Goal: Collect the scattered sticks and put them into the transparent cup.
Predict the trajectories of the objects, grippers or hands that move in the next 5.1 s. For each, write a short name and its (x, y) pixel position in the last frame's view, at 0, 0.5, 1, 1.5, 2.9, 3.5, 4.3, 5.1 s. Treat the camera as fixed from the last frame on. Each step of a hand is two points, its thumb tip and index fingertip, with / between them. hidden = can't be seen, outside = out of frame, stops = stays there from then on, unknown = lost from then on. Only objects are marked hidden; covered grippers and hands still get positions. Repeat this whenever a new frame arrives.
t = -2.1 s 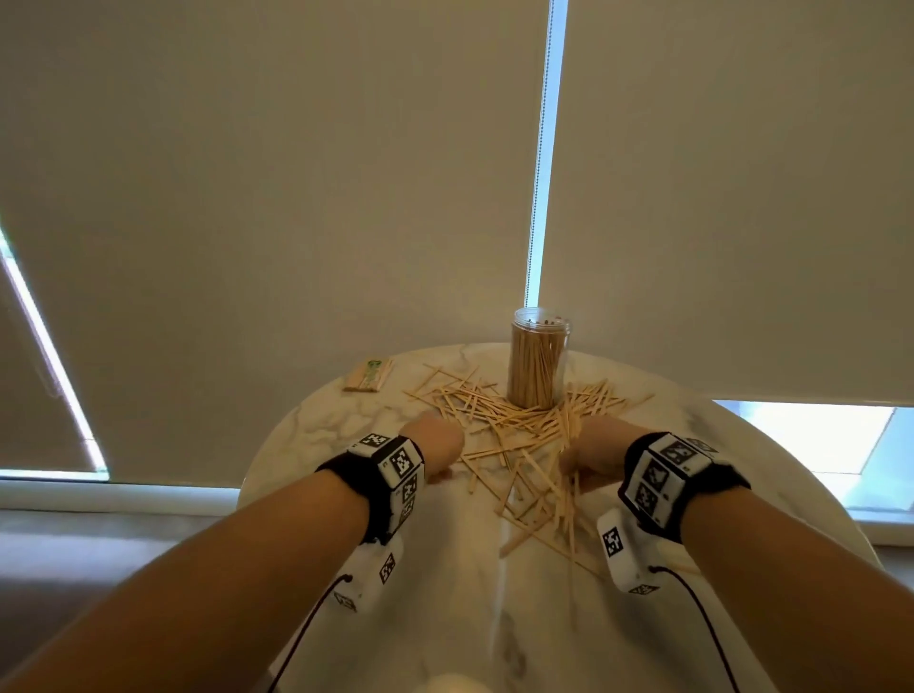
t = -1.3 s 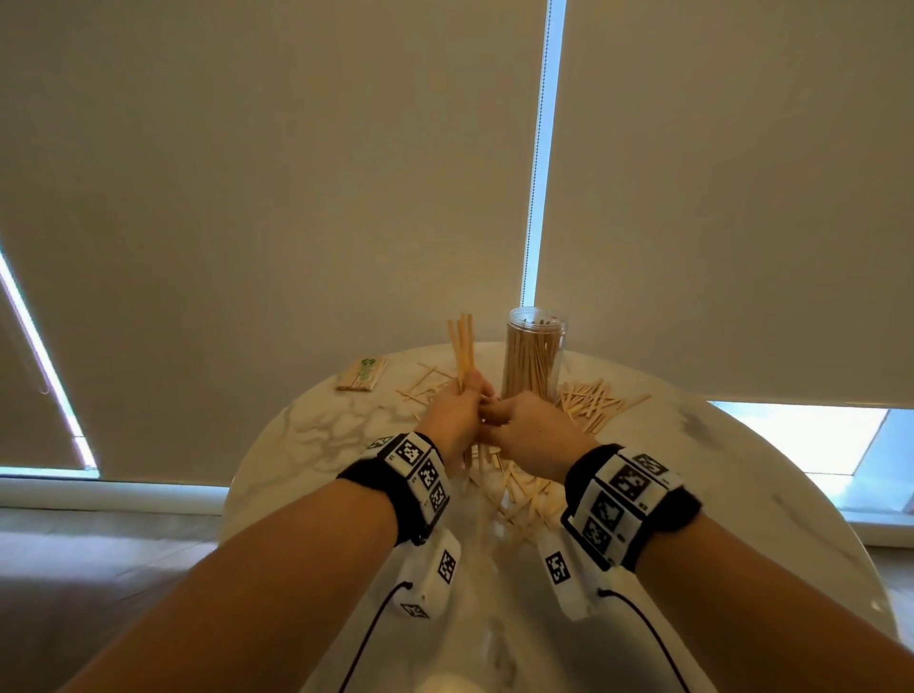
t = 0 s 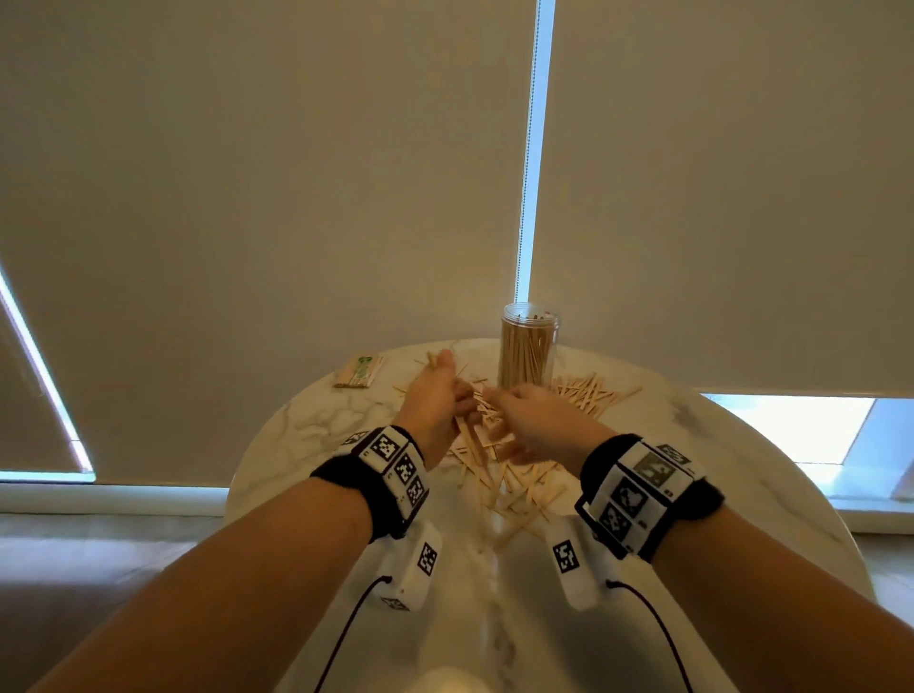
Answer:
bundle of wooden sticks: (466, 421) (477, 415) (492, 420) (485, 410) (535, 335) (532, 336) hidden hidden
left hand: (448, 351)/(461, 374) (430, 334)/(458, 358) (469, 365)/(480, 373) (455, 369)/(466, 370) (547, 349)/(507, 301) (546, 348)/(504, 303) (468, 418)/(426, 442) (489, 452)/(458, 438)
right hand: (482, 388)/(488, 411) (482, 447)/(498, 458) (487, 464)/(503, 458) (488, 434)/(507, 447) (525, 311)/(532, 311) (524, 319)/(526, 317) (553, 410)/(585, 405) (540, 432)/(553, 437)

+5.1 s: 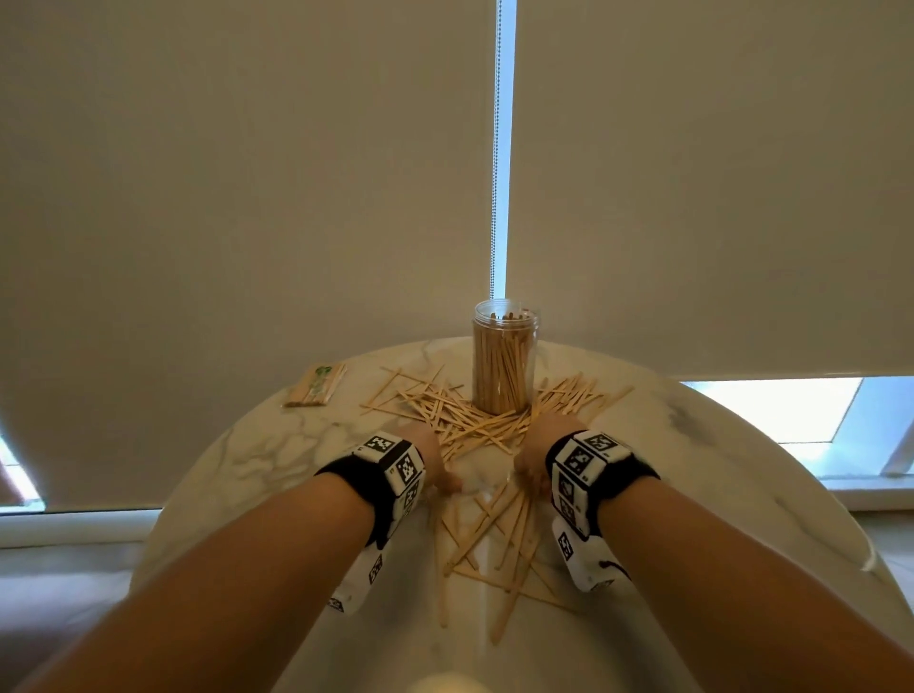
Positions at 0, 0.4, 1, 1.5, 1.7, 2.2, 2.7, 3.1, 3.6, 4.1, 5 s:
bundle of wooden sticks: (523, 522) (534, 538) (541, 518) (500, 422) (478, 385) (449, 356) (518, 406) (447, 372) (406, 354) (472, 353) (459, 390)
left hand: (462, 481)/(426, 464) (446, 484)/(426, 474) (420, 480)/(414, 488) (452, 393)/(454, 414) (460, 364)/(477, 399) (457, 348)/(479, 390) (548, 370)/(537, 414) (452, 317)/(469, 350) (368, 299)/(387, 313) (474, 341)/(500, 350) (464, 346)/(479, 372)
right hand: (521, 453)/(537, 456) (524, 480)/(541, 480) (525, 473)/(536, 483) (499, 407)/(500, 419) (471, 397)/(470, 408) (461, 375)/(460, 395) (526, 305)/(505, 305) (466, 385)/(479, 376) (485, 438)/(489, 461) (489, 381)/(487, 415) (489, 323)/(498, 345)

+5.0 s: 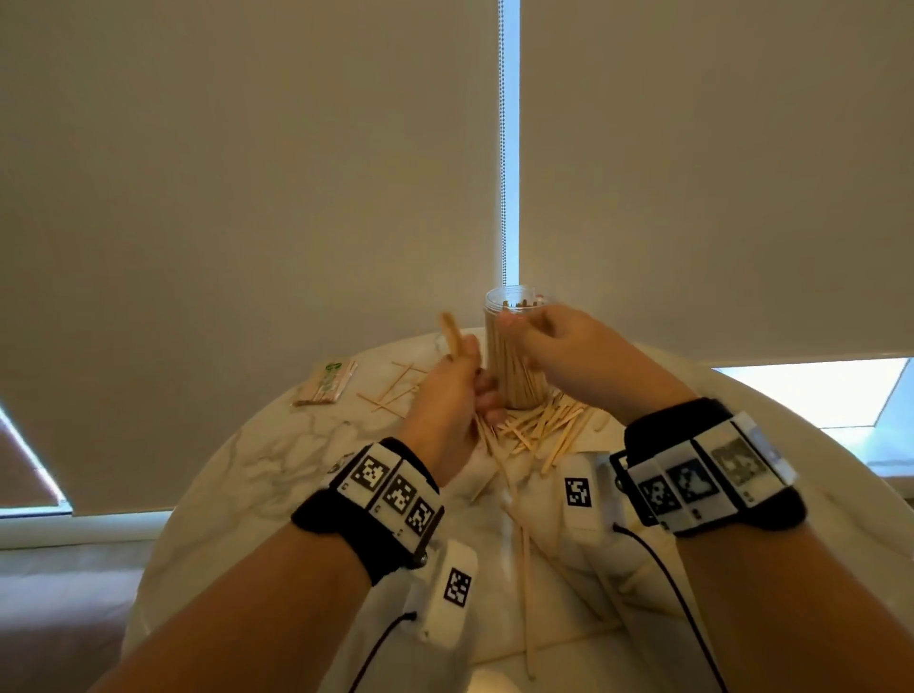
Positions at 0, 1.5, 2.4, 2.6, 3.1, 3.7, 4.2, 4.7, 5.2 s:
bundle of wooden sticks: (468, 383) (488, 376) (546, 269) (538, 289) (527, 313) (532, 319) (531, 329) hidden hidden
left hand: (472, 336)/(490, 364) (493, 343)/(464, 365) (556, 332)/(467, 286) (547, 332)/(487, 293) (545, 339)/(485, 292) (545, 336)/(484, 295) (540, 336)/(482, 293) (485, 403)/(458, 405) outside
right hand: (497, 310)/(509, 333) (476, 399)/(501, 395) (549, 239)/(560, 243) (529, 262)/(541, 247) (516, 298)/(538, 283) (527, 293)/(534, 281) (506, 298)/(517, 296) (535, 380)/(554, 393) (500, 606)/(597, 600)

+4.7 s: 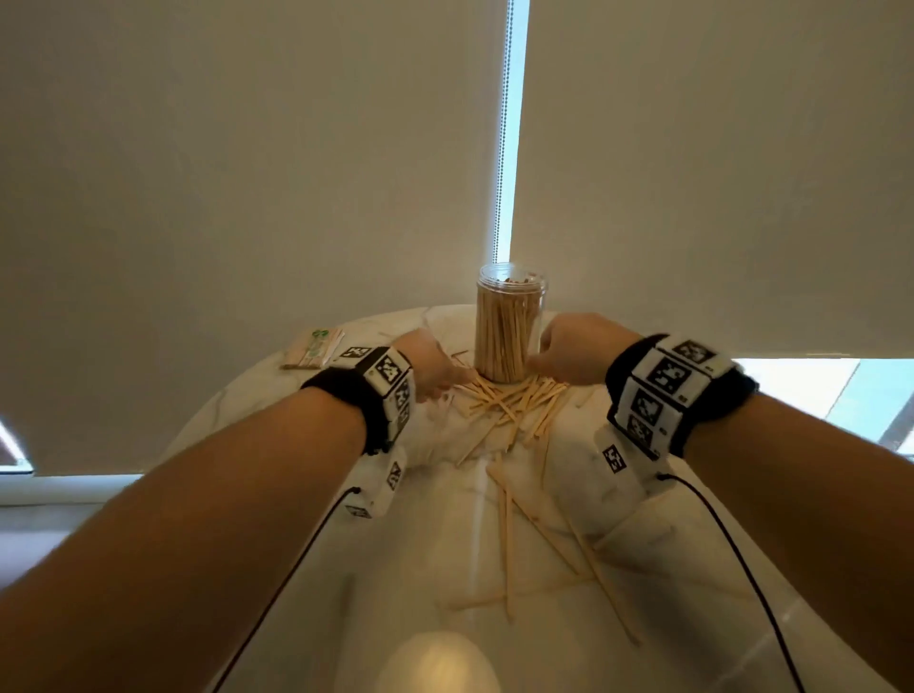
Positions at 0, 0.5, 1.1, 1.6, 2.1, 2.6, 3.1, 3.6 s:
bundle of wooden sticks: hidden hidden (368, 516) (455, 381) (565, 547) (556, 517) (548, 492) (542, 470)
left hand: (476, 374)/(449, 375) (360, 677)/(307, 665) (405, 460)/(404, 487) (466, 392)/(479, 426) (550, 615)/(538, 597) (542, 425)/(520, 439) (549, 468)/(525, 447) (522, 500)/(502, 475)
right hand: (527, 353)/(544, 367) (486, 560)/(576, 557) (517, 520)/(527, 530) (524, 449)/(526, 455) (652, 491)/(655, 481) (643, 550)/(603, 505) (628, 575)/(619, 542) (632, 563)/(626, 547)

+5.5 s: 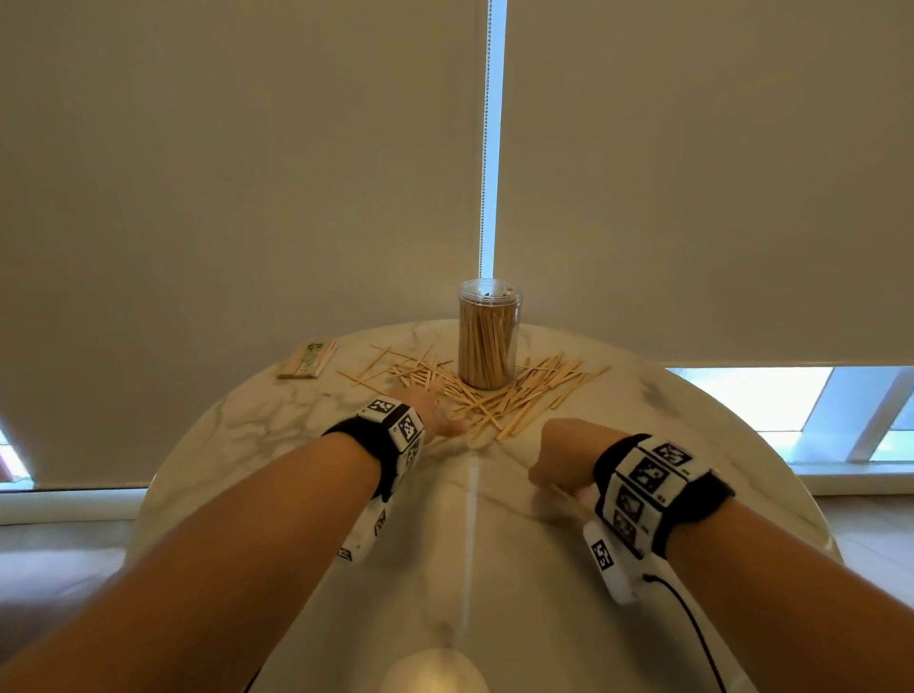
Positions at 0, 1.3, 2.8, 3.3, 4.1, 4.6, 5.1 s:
bundle of wooden sticks: (443, 433) (415, 397) (412, 356) (424, 358) (409, 362) (453, 357) (416, 374)
left hand: (470, 420)/(425, 401) (412, 417)/(409, 439) (426, 334)/(434, 362) (449, 330)/(454, 368) (408, 318)/(430, 352) (484, 344)/(477, 384) (408, 310)/(420, 327)
right hand: (536, 469)/(555, 474) (527, 458)/(528, 465) (465, 393)/(467, 382) (458, 391)/(449, 407) (437, 447)/(448, 419) (479, 281)/(502, 237) (426, 370)/(464, 376)

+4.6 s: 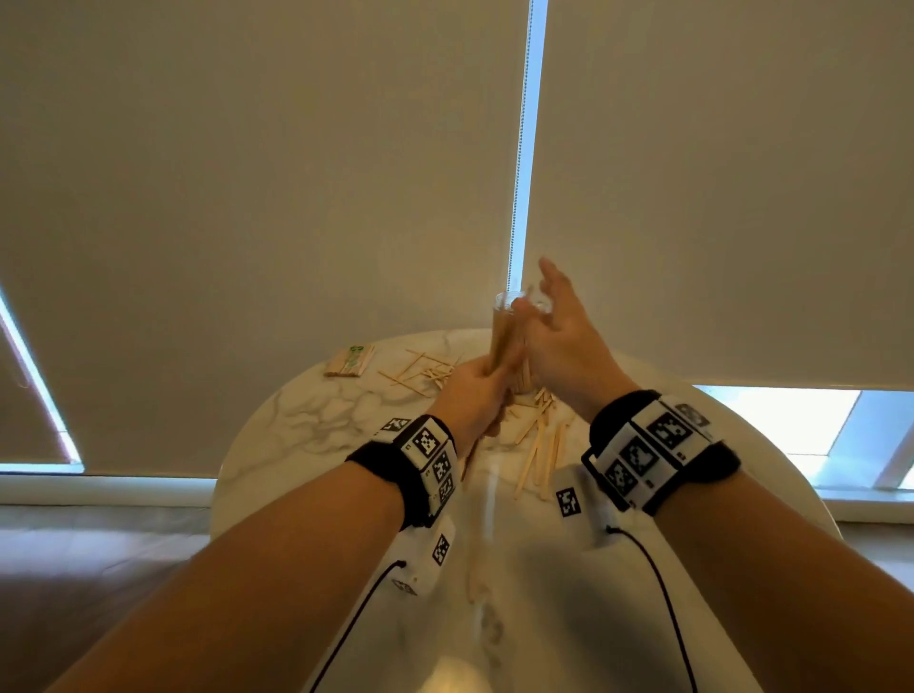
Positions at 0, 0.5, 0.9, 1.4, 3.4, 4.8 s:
bundle of wooden sticks: (497, 357) (461, 372) (469, 354) (482, 387) (529, 324) hidden
left hand: (524, 347)/(516, 382) (457, 316)/(466, 331) (476, 342)/(495, 353) (475, 322)/(491, 340) (537, 335)/(497, 303) (445, 403)/(424, 402)
right hand: (523, 293)/(542, 255) (475, 366)/(502, 375) (473, 407)/(473, 413) (498, 418)/(512, 434) (530, 302)/(534, 298) (511, 394)/(546, 416)

